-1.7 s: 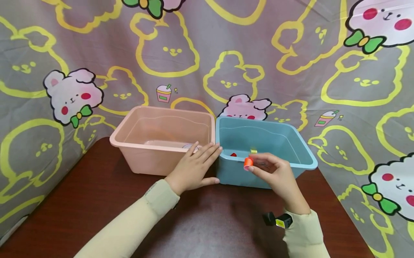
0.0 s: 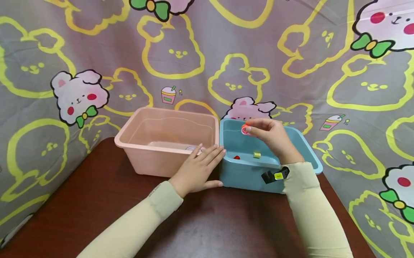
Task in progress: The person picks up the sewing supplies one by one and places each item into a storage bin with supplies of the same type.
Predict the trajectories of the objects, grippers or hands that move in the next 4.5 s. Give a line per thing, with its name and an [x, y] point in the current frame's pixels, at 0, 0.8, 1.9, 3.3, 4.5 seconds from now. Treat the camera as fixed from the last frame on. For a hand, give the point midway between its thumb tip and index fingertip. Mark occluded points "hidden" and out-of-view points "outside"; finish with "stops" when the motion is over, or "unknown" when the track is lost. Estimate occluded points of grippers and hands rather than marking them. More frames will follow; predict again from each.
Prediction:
orange thread spool: [246, 129] [246, 120] [240, 126] hidden hidden
right hand: [245, 126] [245, 118] [239, 126] [235, 141] [247, 112]

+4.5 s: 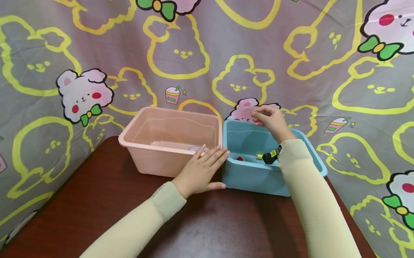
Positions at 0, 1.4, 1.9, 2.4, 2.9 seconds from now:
right hand: [251, 113] [262, 144] [278, 157] [296, 166] [311, 169]

